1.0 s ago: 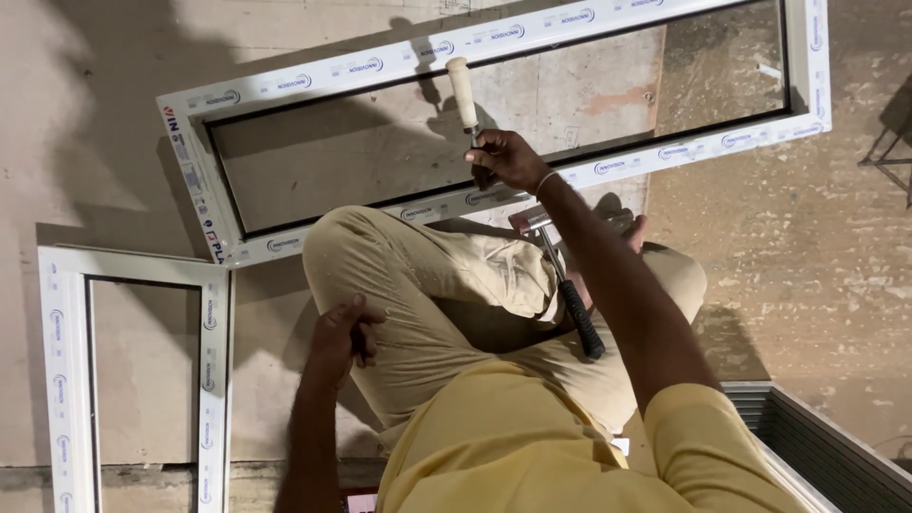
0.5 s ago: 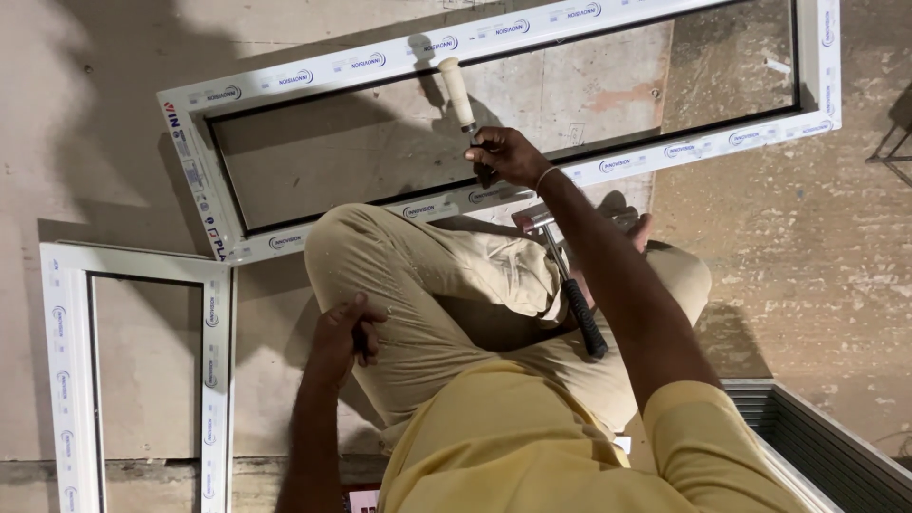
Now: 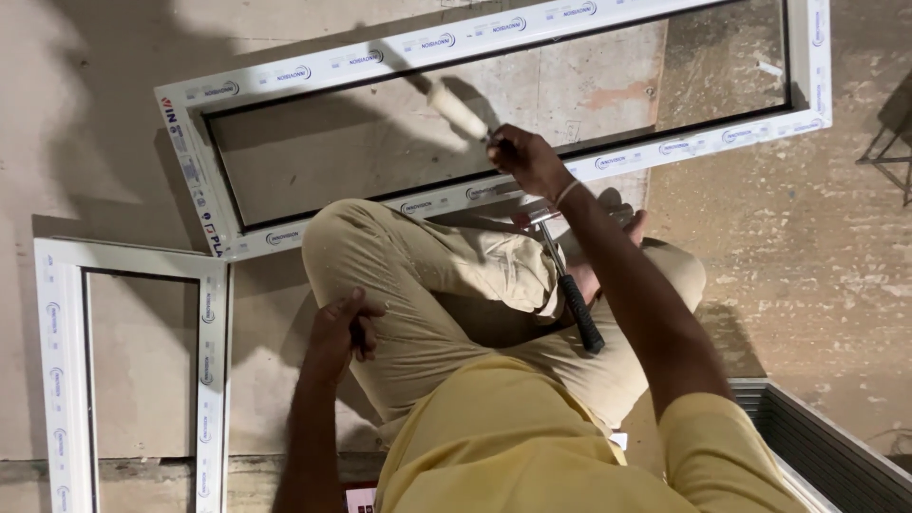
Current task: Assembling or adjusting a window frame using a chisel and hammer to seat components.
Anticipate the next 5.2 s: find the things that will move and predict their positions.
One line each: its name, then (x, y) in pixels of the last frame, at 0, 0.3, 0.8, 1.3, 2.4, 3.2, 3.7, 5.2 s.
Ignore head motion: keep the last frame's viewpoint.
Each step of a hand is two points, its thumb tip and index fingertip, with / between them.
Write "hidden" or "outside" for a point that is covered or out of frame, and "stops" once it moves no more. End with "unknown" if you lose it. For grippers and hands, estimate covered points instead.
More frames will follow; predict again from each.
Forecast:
chisel with cream handle: (473, 125) (474, 203) (464, 204) (576, 177) (576, 284) (533, 296) (529, 292) (542, 316)
small strip of white protective film: hidden hidden (546, 184) (561, 190) (541, 316) (498, 315) hidden hidden
left hand: (356, 291)/(378, 316) (356, 292)/(377, 316) (356, 292)/(378, 315) (354, 290)/(375, 313) (528, 313)/(535, 306) (497, 286)/(503, 279) (514, 302)/(525, 302) (513, 342)/(522, 340)
right hand: (486, 164)/(484, 159) (490, 201)/(483, 185) (488, 201)/(490, 190) (578, 215)/(576, 208) (562, 322)/(559, 314) (506, 341)/(524, 316) (526, 319)/(538, 317) (530, 358)/(519, 354)

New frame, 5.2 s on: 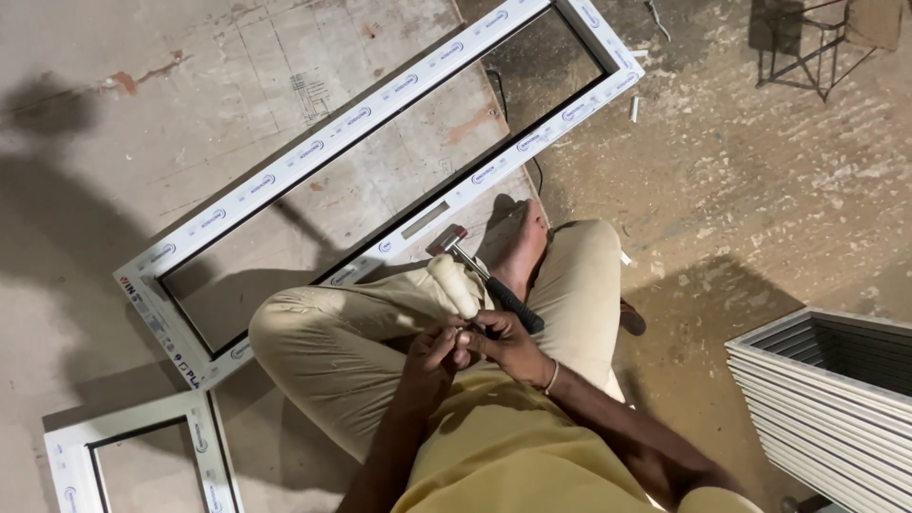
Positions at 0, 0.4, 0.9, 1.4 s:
chisel with cream handle: (462, 298) (492, 280) (727, 260) (626, 269)
long white window frame: (388, 174) (388, 174) (393, 172) (385, 202)
left hand: (451, 332)/(460, 327) (451, 317)/(457, 330) (390, 262)/(371, 236) (359, 265)/(340, 245)
right hand: (466, 337)/(456, 339) (486, 321)/(482, 316) (687, 280)/(693, 269) (624, 297)/(602, 285)

